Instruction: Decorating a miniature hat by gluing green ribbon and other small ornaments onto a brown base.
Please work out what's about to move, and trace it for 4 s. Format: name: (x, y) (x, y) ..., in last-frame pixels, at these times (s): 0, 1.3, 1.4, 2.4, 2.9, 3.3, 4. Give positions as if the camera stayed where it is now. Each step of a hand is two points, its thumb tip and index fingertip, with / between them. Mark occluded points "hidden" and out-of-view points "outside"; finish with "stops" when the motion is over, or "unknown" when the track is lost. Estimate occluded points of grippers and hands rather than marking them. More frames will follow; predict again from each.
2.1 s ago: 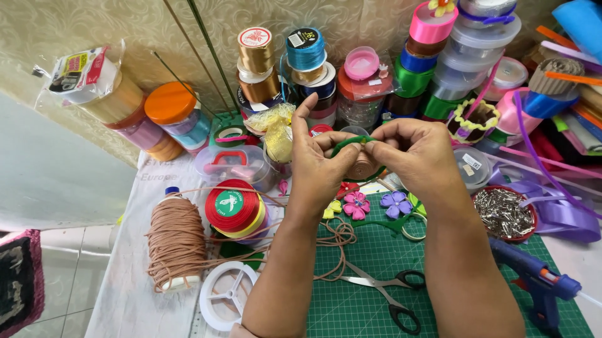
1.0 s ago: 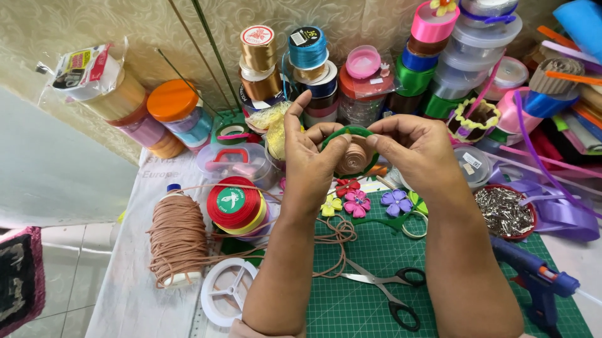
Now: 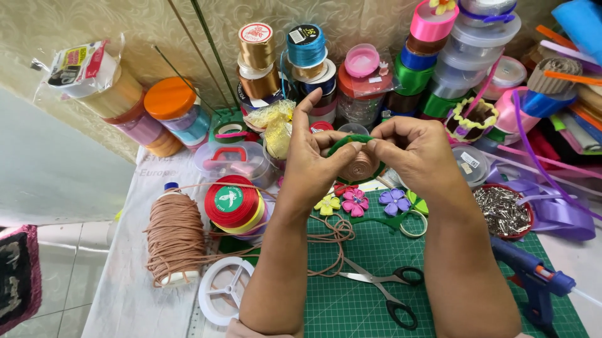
miniature brown hat with green brim: (357, 160) (345, 142) (346, 141) (355, 144) (351, 141) (352, 142) (359, 146)
left hand: (355, 144)/(319, 92) (336, 125)/(296, 94) (335, 125)/(298, 95) (347, 133)/(309, 85) (351, 139)/(307, 78) (352, 140)/(308, 80) (353, 139)/(311, 85)
right hand: (371, 146)/(366, 143) (370, 133)/(373, 132) (369, 132)/(371, 128) (375, 126)/(378, 118) (366, 135)/(363, 138) (367, 134)/(368, 131) (367, 131)/(375, 121)

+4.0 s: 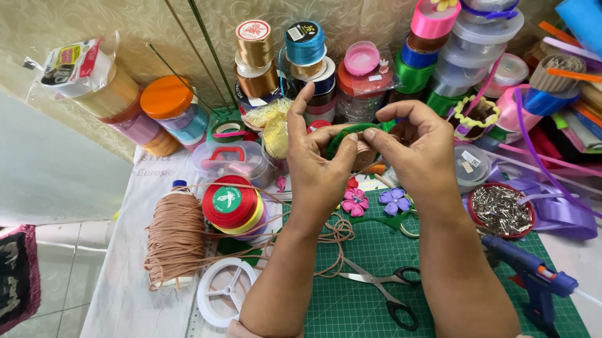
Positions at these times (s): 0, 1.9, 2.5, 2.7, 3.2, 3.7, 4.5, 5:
miniature brown hat with green brim: (359, 146) (382, 149) (397, 157) (394, 154) (384, 151) (384, 148) (408, 157) (408, 160)
blue hot glue gun: (534, 273) (534, 273) (553, 264) (551, 258) (570, 163) (500, 185) (520, 194) (515, 198)
tan cord: (338, 229) (348, 234) (351, 242) (349, 240) (341, 236) (348, 228) (357, 229) (360, 228)
left hand: (353, 140)/(309, 85) (359, 135)/(365, 112) (378, 144)/(367, 120) (377, 143)/(364, 109) (365, 138)/(372, 127) (368, 143)/(359, 140) (382, 161)/(397, 156) (389, 162)/(398, 162)

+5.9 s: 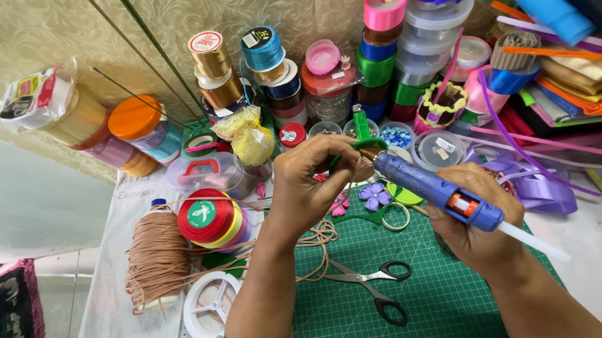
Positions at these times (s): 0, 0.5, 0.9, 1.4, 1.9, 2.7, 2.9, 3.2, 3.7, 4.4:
miniature brown hat with green brim: (363, 161) (362, 161) (360, 160) (359, 159) (358, 158) (353, 156) (352, 155) (350, 155) (349, 153) (343, 149)
blue hot glue gun: (436, 191) (434, 189) (434, 188) (436, 187) (439, 184) (441, 181) (442, 181) (441, 180) stops
left hand: (352, 162)/(354, 161) (354, 158)/(345, 135) (354, 157)/(345, 130) (353, 155)/(343, 128) (350, 155)/(340, 127) (344, 153)/(332, 125) (343, 152)/(328, 123) (342, 151)/(326, 121) (339, 147)/(323, 119) (332, 144)/(314, 116)
right hand: (429, 204)/(431, 188) (428, 202)/(433, 185) (429, 200)/(434, 186) (431, 199)/(436, 186) (433, 194)/(439, 187) (436, 191)/(443, 183) stops

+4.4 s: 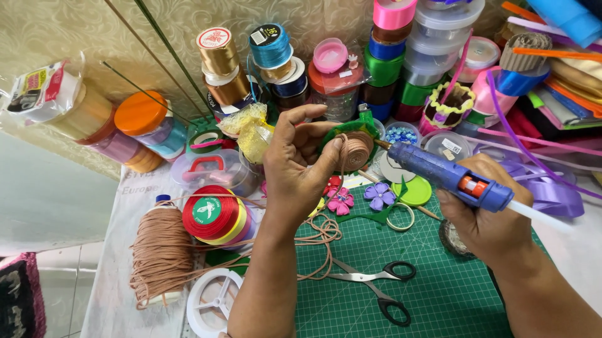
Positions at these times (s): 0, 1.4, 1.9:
miniature brown hat with green brim: (352, 147) (352, 151) (339, 138)
blue hot glue gun: (448, 177) (527, 244) (527, 244)
left hand: (341, 142)/(323, 114) (336, 143)/(312, 109) (322, 134)/(292, 99)
right hand: (442, 188)/(449, 181) (581, 270)/(598, 247) (324, 200)/(358, 190)

